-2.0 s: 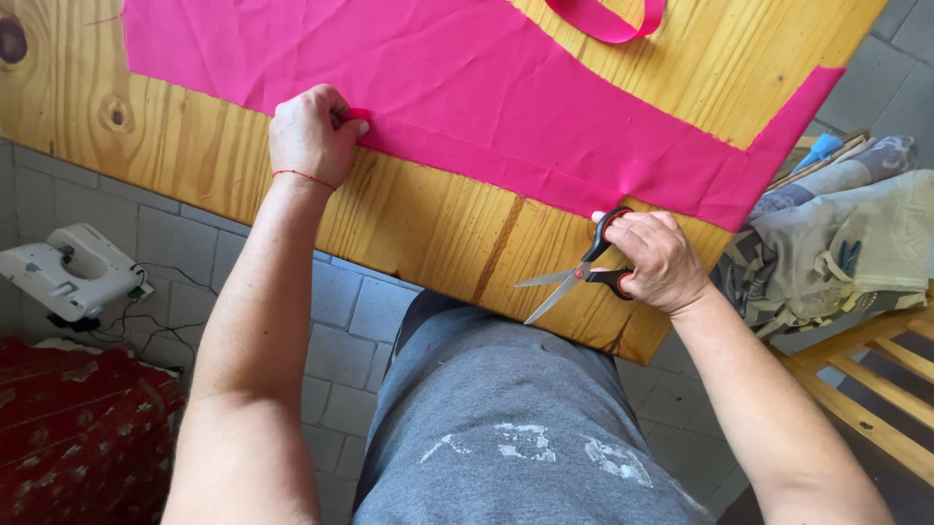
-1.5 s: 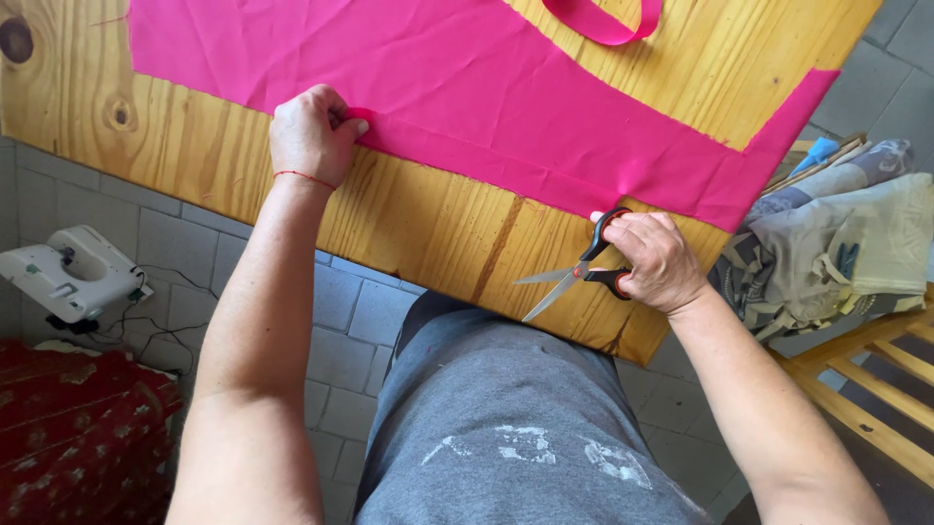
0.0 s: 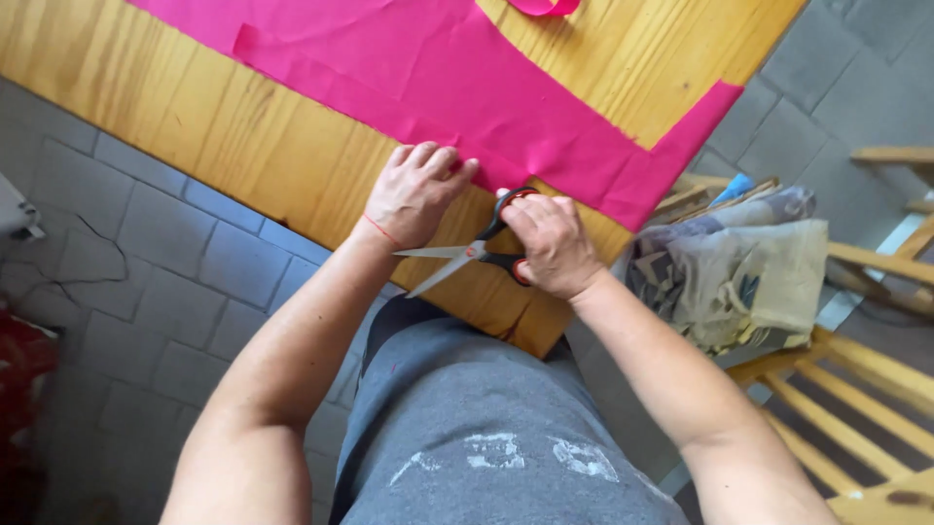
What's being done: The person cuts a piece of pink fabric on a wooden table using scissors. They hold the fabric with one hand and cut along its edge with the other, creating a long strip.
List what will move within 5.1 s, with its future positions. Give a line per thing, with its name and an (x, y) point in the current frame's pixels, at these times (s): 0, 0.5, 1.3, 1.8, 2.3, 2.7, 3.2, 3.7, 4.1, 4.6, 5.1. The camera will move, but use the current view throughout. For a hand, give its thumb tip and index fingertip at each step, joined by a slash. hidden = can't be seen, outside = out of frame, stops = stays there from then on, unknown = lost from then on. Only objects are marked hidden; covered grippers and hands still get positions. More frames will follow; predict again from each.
black-handled scissors: (476, 251) (491, 254) (590, 207) (591, 200) (588, 198) (591, 201) (603, 201) (602, 207) (585, 201) (580, 201) (574, 197)
long pink fabric strip: (372, 108) (386, 106) (413, 118) stops
left hand: (464, 179)/(469, 171) (490, 176)/(467, 152) (519, 180)/(469, 135) (518, 171)/(459, 121) (523, 178)/(419, 137) (521, 182)/(458, 139) stops
right hand: (527, 253)/(502, 209) (544, 255)/(510, 216) (611, 248)/(622, 253) (611, 240)/(631, 242) (604, 239)/(630, 236) (610, 242)/(636, 241) (629, 245)/(651, 239) (621, 246)/(644, 249) (602, 242)/(626, 240) (594, 240)/(626, 237) (588, 240)/(620, 236)

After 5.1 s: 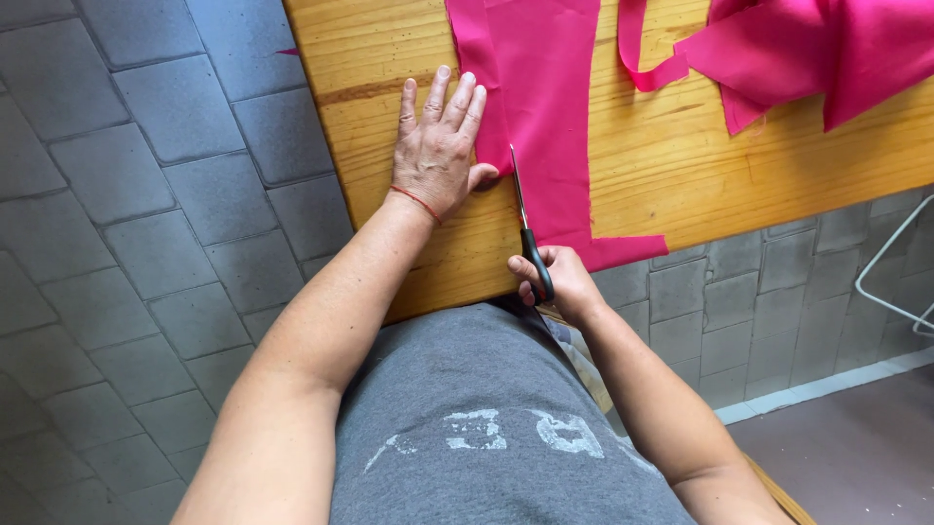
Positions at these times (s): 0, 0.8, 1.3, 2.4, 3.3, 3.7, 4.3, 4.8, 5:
black-handled scissors: (525, 222) (521, 217) (521, 206) (517, 188) (516, 165) (514, 160) (513, 148) (512, 140) (512, 135)
long pink fabric strip: (473, 38) (471, 38) (471, 35) (468, 30) (465, 16) stops
right hand: (507, 261)/(529, 279) (502, 252)/(520, 271) (501, 244)/(521, 265) (500, 226)/(518, 248) (494, 202)/(514, 226) (491, 196)/(510, 222) (492, 186)/(513, 212) (493, 177)/(514, 205) (491, 172)/(512, 199)

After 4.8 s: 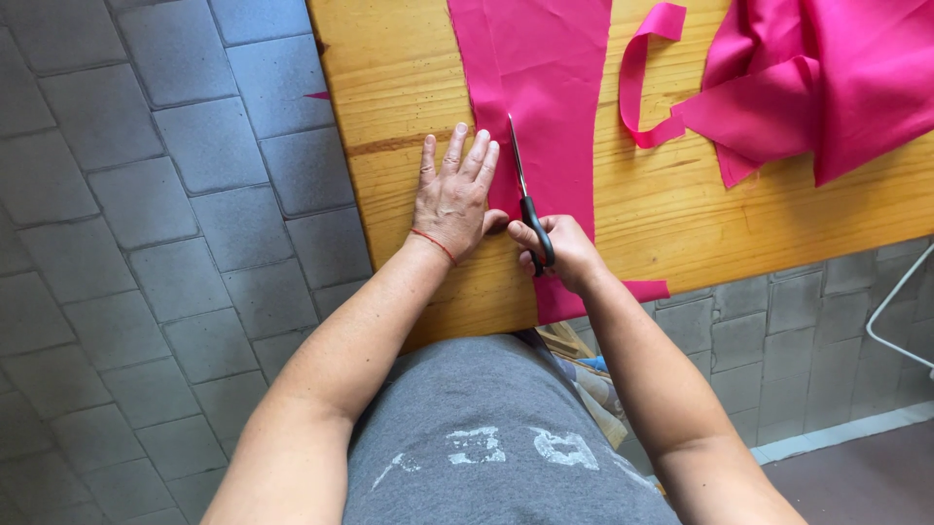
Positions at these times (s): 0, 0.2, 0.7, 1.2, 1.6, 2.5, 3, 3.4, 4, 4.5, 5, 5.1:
black-handled scissors: (524, 190) (524, 185) (523, 177) (523, 169) (521, 162) (520, 157) (520, 152) (519, 147) (517, 137) (515, 132) (514, 124) (515, 119)
right hand: (506, 222)/(525, 248) (504, 218)/(523, 243) (503, 210)/(522, 235) (503, 203)/(522, 228) (502, 197)/(522, 222) (500, 189)/(518, 218) (500, 182)/(517, 212) (501, 178)/(518, 208) (500, 167)/(515, 199) (499, 161)/(514, 193) (499, 155)/(516, 187) (497, 152)/(514, 185)

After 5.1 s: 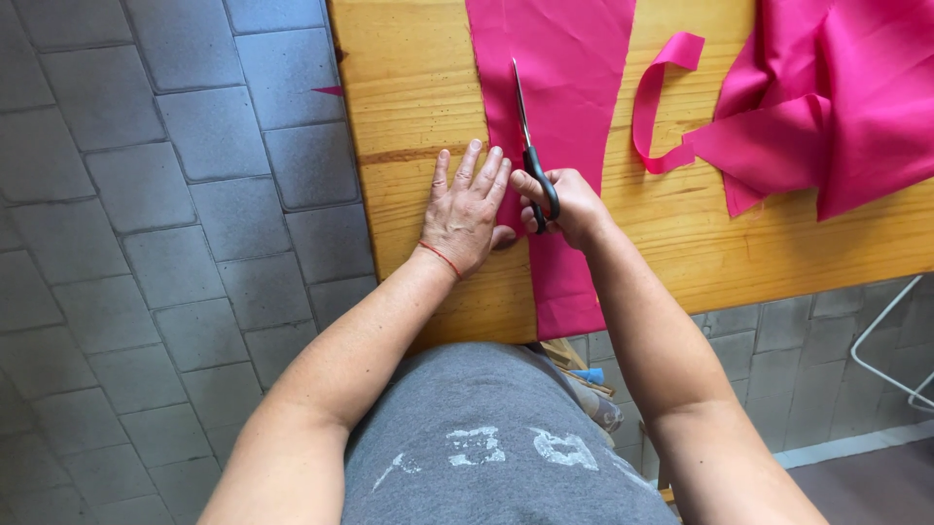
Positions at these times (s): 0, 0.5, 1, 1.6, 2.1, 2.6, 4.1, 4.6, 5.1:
black-handled scissors: (527, 139) (527, 133) (527, 125) (526, 114) (526, 107) (523, 98) (521, 76) (521, 69) (520, 59)
right hand: (508, 170)/(522, 202) (509, 162)/(523, 194) (509, 154)/(524, 186) (506, 144)/(524, 177) (505, 137)/(523, 170) (504, 129)/(522, 164) (503, 105)/(516, 146) (501, 99)/(519, 138) (499, 87)/(517, 129)

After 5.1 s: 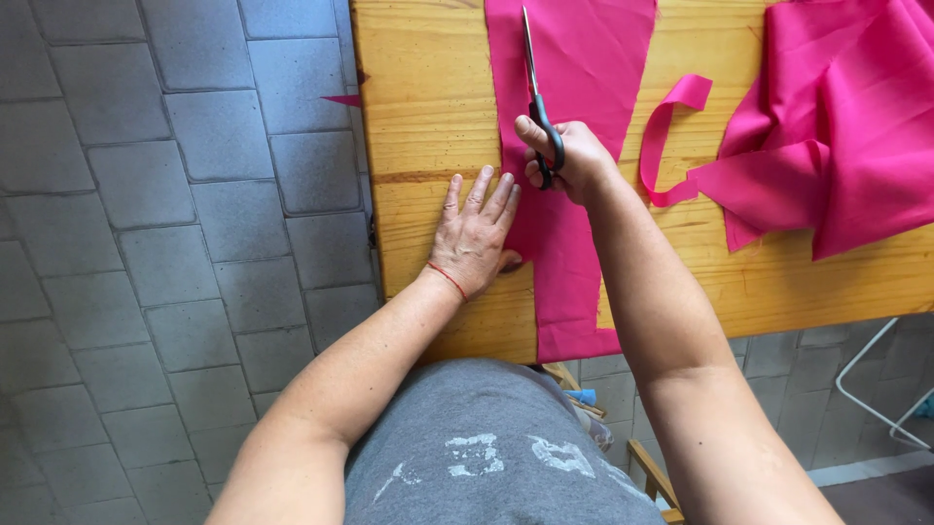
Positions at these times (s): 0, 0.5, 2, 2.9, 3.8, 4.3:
black-handled scissors: (536, 89) (534, 79) (535, 61) (534, 50) (590, 250) (570, 245)
long pink fabric strip: (512, 108) (511, 107) (511, 108) (512, 111) (508, 121) (511, 138)
left hand: (514, 261)/(518, 189) (514, 261)/(518, 189) (515, 262)/(518, 189) (515, 263)/(518, 191) (516, 209)/(504, 197) (512, 32)/(509, 3)
right hand: (515, 115)/(528, 154) (516, 107)/(527, 147) (514, 85)/(529, 128) (512, 77)/(529, 121) (534, 251)/(573, 222) (519, 240)/(573, 213)

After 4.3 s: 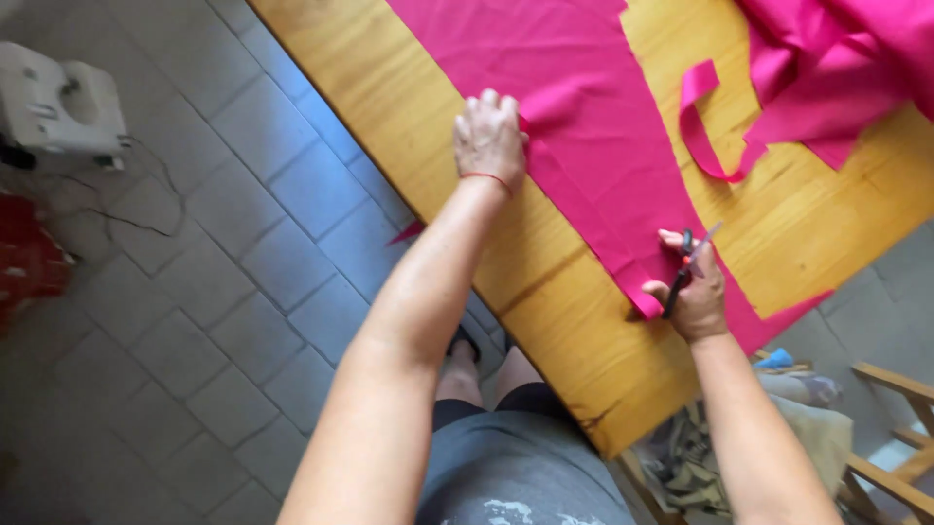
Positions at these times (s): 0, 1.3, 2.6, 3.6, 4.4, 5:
black-handled scissors: (689, 262) (622, 225) (469, 167) (464, 172) (469, 178) (471, 170)
long pink fabric strip: (572, 204) outside outside outside outside outside
left hand: (522, 133)/(508, 117) outside outside outside outside (380, 35)/outside
right hand: (642, 285)/(670, 233) (583, 224)/(660, 198) (465, 165)/(504, 138) (509, 195)/(506, 144) (511, 204)/(508, 143) (513, 190)/(505, 138)

